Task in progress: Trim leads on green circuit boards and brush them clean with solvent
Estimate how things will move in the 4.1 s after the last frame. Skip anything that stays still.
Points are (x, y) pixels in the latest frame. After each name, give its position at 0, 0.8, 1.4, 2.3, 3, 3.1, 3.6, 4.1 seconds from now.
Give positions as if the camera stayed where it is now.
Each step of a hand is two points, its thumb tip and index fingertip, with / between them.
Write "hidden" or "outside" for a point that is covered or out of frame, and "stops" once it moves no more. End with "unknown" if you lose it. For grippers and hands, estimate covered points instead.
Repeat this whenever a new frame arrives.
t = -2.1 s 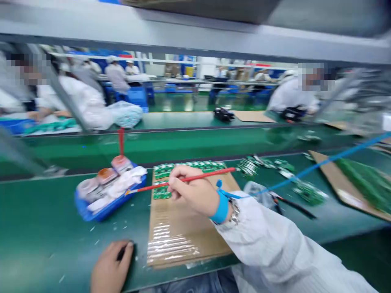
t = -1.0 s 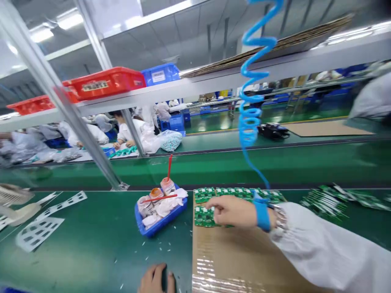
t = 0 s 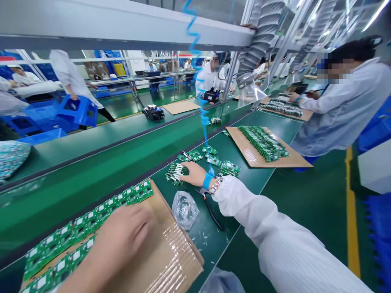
stack of green circuit boards: (175, 173) (178, 176) (178, 179) (149, 267) (144, 262) (146, 262) (151, 271) (150, 272)
left hand: (147, 215)/(146, 212) (170, 183)/(181, 170) (178, 186)/(181, 176) (140, 269)/(168, 248) unknown
right hand: (178, 177)/(179, 164) (201, 174)/(198, 172) (199, 176)/(197, 176) (172, 239)/(166, 235) (154, 251)/(148, 237) (154, 252)/(150, 239) (160, 255)/(158, 250) (144, 244)/(137, 239)

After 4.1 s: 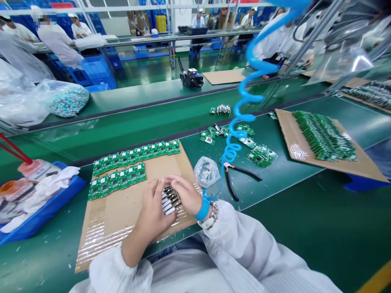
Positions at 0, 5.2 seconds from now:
stack of green circuit boards: (169, 200) (171, 193)
bunch of green circuit boards: (221, 110) (188, 133)
left hand: (170, 207)/(164, 181) (167, 196)/(167, 175)
right hand: (170, 179)/(163, 176) (190, 142)/(189, 129)

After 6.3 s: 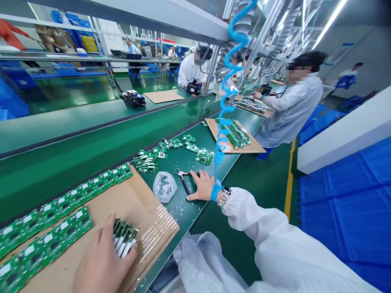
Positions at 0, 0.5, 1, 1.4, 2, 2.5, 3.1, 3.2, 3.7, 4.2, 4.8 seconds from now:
stack of green circuit boards: (124, 238) (131, 229) (138, 220) (144, 212) (157, 210) (159, 209) (161, 205) (161, 204) (162, 207) (168, 208) (167, 207)
black and orange cutters: (186, 181) (199, 171) (189, 226) (191, 199) (183, 194) (183, 192) (186, 184) (187, 184) (188, 187) stops
right hand: (187, 198)/(190, 171) (198, 178)/(191, 177) (204, 252)/(173, 242) (193, 215)/(183, 186) (187, 202)/(181, 185) (188, 198)/(182, 187) (192, 196)/(184, 179) (194, 194)/(186, 177) (194, 192)/(188, 178) (195, 190)/(189, 182) (194, 190)/(187, 180)

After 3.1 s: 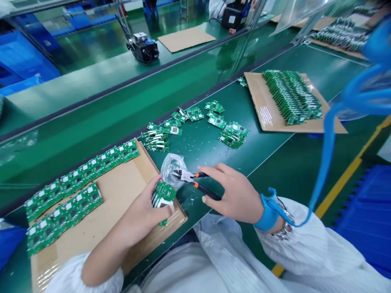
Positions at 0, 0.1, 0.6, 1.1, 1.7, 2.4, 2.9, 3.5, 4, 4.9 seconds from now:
stack of green circuit boards: (163, 199) (163, 199) (161, 209) (169, 212) (168, 209) (168, 206) (169, 207) (167, 210) (169, 208) (167, 215)
black and orange cutters: (197, 181) (198, 182) (197, 198) (197, 200) (196, 197) (193, 194) (204, 185) (198, 193) (193, 193) (195, 190)
left hand: (175, 202)/(166, 174) (176, 208)/(163, 173) (170, 219)/(154, 173) (178, 221)/(157, 176) (179, 218)/(153, 178) (177, 213)/(155, 177) (176, 216)/(161, 177) (177, 221)/(157, 175) (177, 215)/(155, 177) (174, 232)/(155, 179)
right hand: (205, 193)/(197, 169) (207, 192)/(200, 167) (208, 194)/(200, 176) (209, 191)/(201, 182) (207, 190)/(198, 177) (202, 193)/(195, 177) (212, 187)/(207, 169) (205, 191)/(200, 176) (200, 192)/(196, 178) (205, 183)/(197, 170)

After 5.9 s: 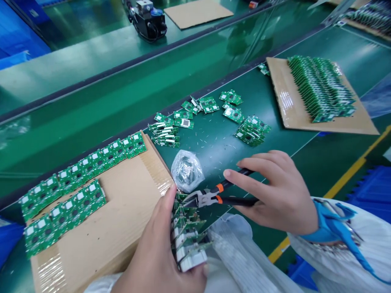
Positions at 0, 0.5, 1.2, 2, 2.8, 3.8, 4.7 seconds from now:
stack of green circuit boards: (188, 233) (185, 228) (185, 222) (182, 235) (182, 229) (170, 245) (94, 279)
black and orange cutters: (221, 194) (215, 197) (207, 196) (214, 192) (200, 191) (223, 160) (215, 173)
left hand: (194, 252)/(171, 189) (194, 242)/(168, 183) (195, 233)/(166, 181) (190, 252)/(162, 190) (193, 246)/(151, 190) (182, 248)/(140, 210) (125, 277)/(76, 231)
right hand: (230, 189)/(226, 174) (225, 190)/(218, 175) (216, 197)/(209, 181) (221, 190)/(217, 172) (208, 193)/(206, 176) (226, 170)/(230, 151) outside

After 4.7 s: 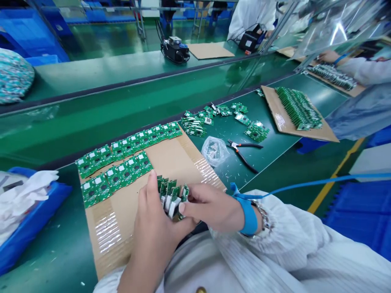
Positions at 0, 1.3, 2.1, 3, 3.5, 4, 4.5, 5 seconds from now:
stack of green circuit boards: (171, 199) (140, 214) (140, 206) (146, 205) (149, 205) (149, 200) stops
single green circuit board: (184, 199) (156, 160) (150, 157) stops
single green circuit board: hidden hidden (136, 212) (168, 159) (158, 154) stops
single green circuit board: hidden hidden hidden hidden hidden (156, 197) (176, 156) (174, 148)
left hand: (187, 206)/(151, 170) (145, 204)/(128, 193) (154, 201)/(120, 185) unknown
right hand: (174, 210)/(182, 214) (160, 155)/(157, 152) (143, 223)/(155, 215) (172, 164)/(169, 163) (165, 152)/(163, 153) (150, 209)/(159, 206) (176, 160)/(173, 160) (175, 147)/(170, 144)

